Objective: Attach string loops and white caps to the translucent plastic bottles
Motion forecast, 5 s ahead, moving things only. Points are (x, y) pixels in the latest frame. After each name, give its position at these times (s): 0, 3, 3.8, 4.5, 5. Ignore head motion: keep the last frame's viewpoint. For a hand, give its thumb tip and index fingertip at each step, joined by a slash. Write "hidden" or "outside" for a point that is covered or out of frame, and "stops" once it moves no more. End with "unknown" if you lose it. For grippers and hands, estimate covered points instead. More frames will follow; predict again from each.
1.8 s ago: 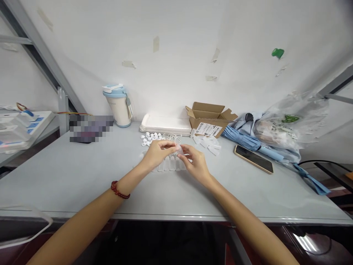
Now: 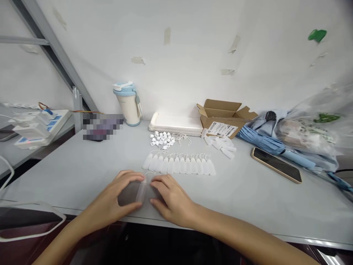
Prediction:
translucent plastic bottle: hidden hidden hidden (197, 143) (183, 154)
white string loop: hidden hidden hidden (165, 134) (172, 145)
left hand: (139, 200)/(144, 181) (173, 145)/(175, 149) (180, 137)/(182, 140) (167, 135)/(166, 136) (172, 140)/(173, 140)
right hand: (152, 201)/(148, 186) (216, 138)/(213, 141) (209, 145)/(205, 144) (201, 146)/(203, 143) (187, 158)/(190, 155)

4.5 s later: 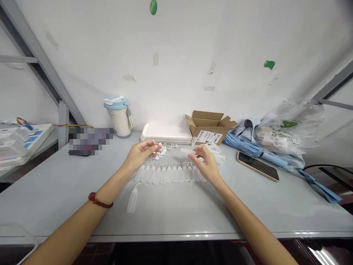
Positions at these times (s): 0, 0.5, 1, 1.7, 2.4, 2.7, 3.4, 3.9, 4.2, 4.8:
translucent plastic bottle: (187, 152) (175, 163) (176, 159) (175, 163) (176, 166) (174, 168) (173, 168) (169, 175) (152, 195) (137, 211)
white string loop: (156, 144) (163, 155) (164, 151) (162, 153) (165, 157) (170, 160) hidden hidden hidden hidden
left hand: (158, 145)/(157, 146) (163, 150)/(164, 150) (164, 150)/(164, 150) (167, 159)/(166, 154) (171, 163)/(171, 154) (172, 166)/(172, 157) (173, 172)/(180, 163) (169, 184)/(173, 166) (149, 205)/(156, 184) (129, 224)/(143, 199)
right hand: (191, 154)/(193, 151) (178, 167)/(181, 163) (180, 164)/(183, 161) (178, 168)/(180, 165) (177, 170)/(176, 160) (175, 172)/(172, 160) (177, 167)/(176, 163) (172, 173)/(171, 168) (161, 200)/(154, 187) (153, 222)/(144, 206)

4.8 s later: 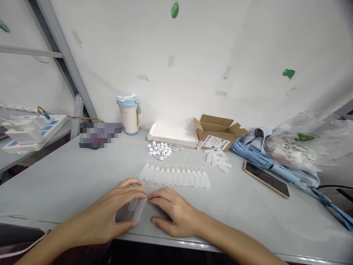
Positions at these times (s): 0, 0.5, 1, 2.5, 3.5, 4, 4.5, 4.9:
translucent plastic bottle: (139, 210) (141, 201) stops
translucent plastic bottle: hidden hidden hidden hidden hidden (198, 153) (190, 159) (185, 159)
white string loop: hidden hidden hidden hidden (173, 143) (175, 144) (177, 160) (178, 161)
left hand: (129, 221)/(145, 198) (136, 209)/(148, 190) (129, 210)/(140, 186) (174, 149)/(177, 150) (170, 148)/(178, 143) (168, 147)/(173, 144) (172, 160)/(177, 161) (173, 161)/(178, 164)
right hand: (154, 223)/(146, 205) (154, 223)/(148, 202) (152, 227)/(143, 213) (205, 153)/(201, 149) (204, 149)/(199, 142) (199, 153)/(196, 148) (192, 160)/(187, 153) (191, 161)/(186, 153)

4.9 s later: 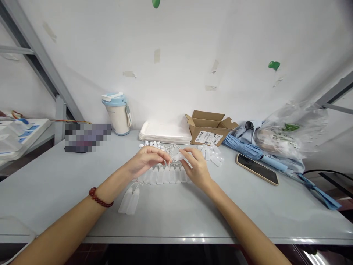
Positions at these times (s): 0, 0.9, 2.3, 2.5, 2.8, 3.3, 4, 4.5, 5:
translucent plastic bottle: (178, 156) (178, 157) (177, 163) (178, 163) (177, 163) (176, 165) (152, 193) (141, 207) (141, 204)
white string loop: (169, 159) (170, 159) (178, 149) (178, 150) (179, 151) hidden hidden hidden hidden
left hand: (164, 160)/(170, 162) (162, 159)/(169, 157) (176, 170)/(181, 155) (176, 169)/(183, 156) (175, 170)/(184, 157) (174, 170)/(180, 157) (151, 202)/(154, 181) (132, 218)/(143, 195) (133, 213)/(149, 195)
right hand: (183, 158)/(178, 151) (180, 161)/(177, 147) (179, 161)/(174, 156) (180, 160)/(174, 155) (179, 160)/(172, 155) (179, 163)/(177, 156) (161, 194)/(156, 185) (149, 213)/(144, 204) (151, 208)/(146, 199)

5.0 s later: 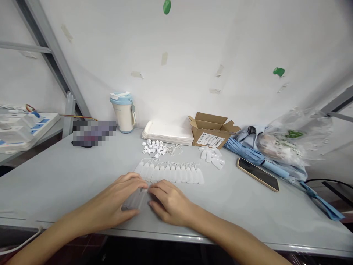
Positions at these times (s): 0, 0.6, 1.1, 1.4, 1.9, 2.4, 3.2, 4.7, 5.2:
white string loop: hidden hidden hidden hidden hidden hidden (167, 144) (168, 151) (171, 151)
left hand: (133, 208)/(149, 191) (132, 207)/(149, 190) (144, 202)/(154, 188) (161, 166)/(165, 166) (162, 156)/(176, 156) (161, 156)/(178, 157) (160, 149)/(168, 148) (173, 156)/(171, 154) (174, 159)/(174, 156)
right hand: (151, 204)/(146, 196) (152, 203)/(146, 193) (154, 198)/(147, 192) (171, 174)/(164, 173) (206, 149)/(202, 148) (204, 153)/(201, 151) (200, 155)/(198, 155) (177, 167)/(173, 158) (177, 169)/(173, 154)

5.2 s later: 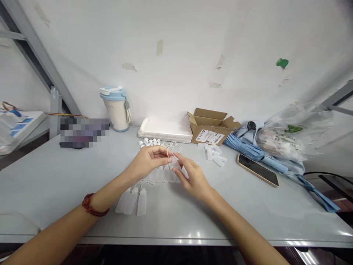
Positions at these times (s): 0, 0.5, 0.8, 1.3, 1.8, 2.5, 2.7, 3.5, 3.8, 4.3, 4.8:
translucent plastic bottle: (175, 163) (174, 163) (175, 165) (176, 164) (174, 173) (151, 212) (150, 206) (147, 204) stops
white string loop: (170, 151) (169, 152) (170, 154) (177, 153) (176, 162) (155, 194) (154, 189) (153, 186) stops
left hand: (173, 159)/(173, 156) (172, 159)/(172, 151) (173, 160)/(173, 153) (174, 169)/(177, 159) (174, 178)/(178, 169) (144, 217)/(154, 207) (142, 214)/(153, 204) (138, 211)/(150, 199) (146, 210)/(151, 194) (163, 149)/(166, 150) (156, 151)/(168, 151)
right hand: (176, 169)/(172, 154) (176, 168)/(173, 158) (174, 169)/(176, 162) (176, 164)/(182, 161) (173, 167)/(179, 166) (157, 207)/(157, 203) (156, 208)/(158, 204) (153, 213)/(150, 206) (153, 213)/(151, 208) (174, 168)/(173, 174) (202, 149)/(200, 144)

